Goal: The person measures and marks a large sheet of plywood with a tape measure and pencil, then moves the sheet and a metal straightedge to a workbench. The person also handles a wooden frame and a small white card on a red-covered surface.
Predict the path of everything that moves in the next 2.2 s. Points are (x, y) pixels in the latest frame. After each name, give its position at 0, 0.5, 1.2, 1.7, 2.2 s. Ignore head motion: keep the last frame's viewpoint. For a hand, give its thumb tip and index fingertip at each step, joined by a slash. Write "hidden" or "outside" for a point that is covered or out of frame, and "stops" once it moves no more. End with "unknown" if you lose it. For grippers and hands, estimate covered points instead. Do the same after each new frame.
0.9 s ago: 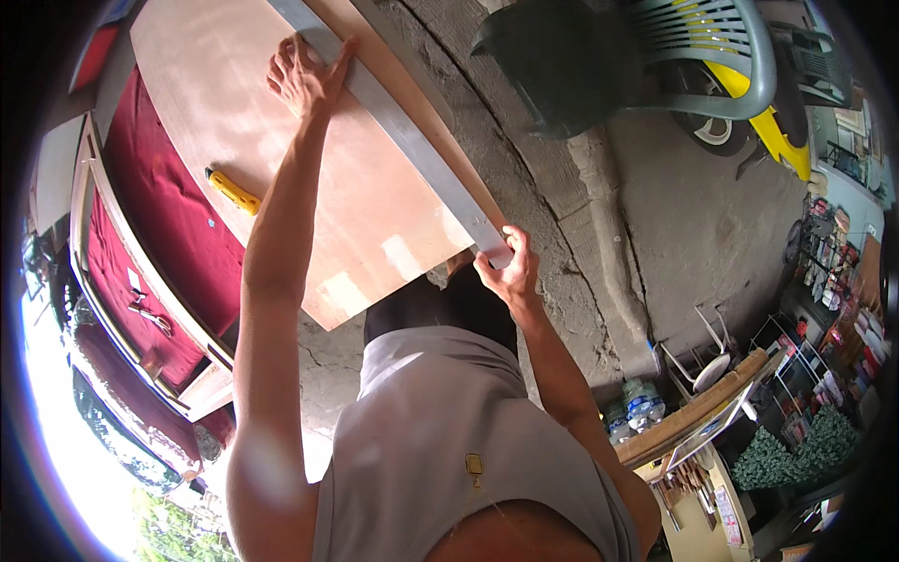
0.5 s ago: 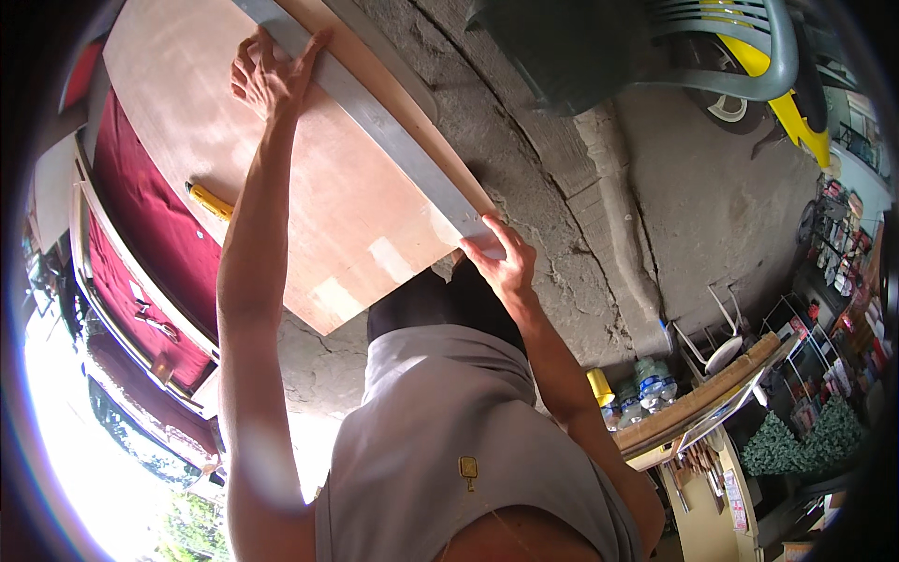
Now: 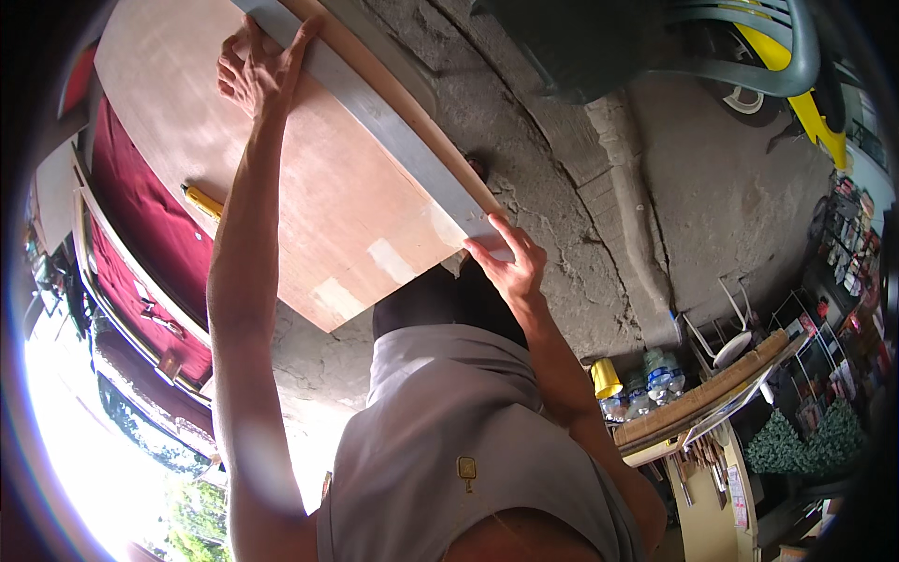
long metal straightedge: (358, 98) (362, 104) (363, 109) (342, 85) (318, 66)
left hand: (315, 28)/(251, 14) (316, 29)/(249, 15) (313, 29)/(246, 19) (319, 30)/(250, 22) (299, 43)/(283, 14)

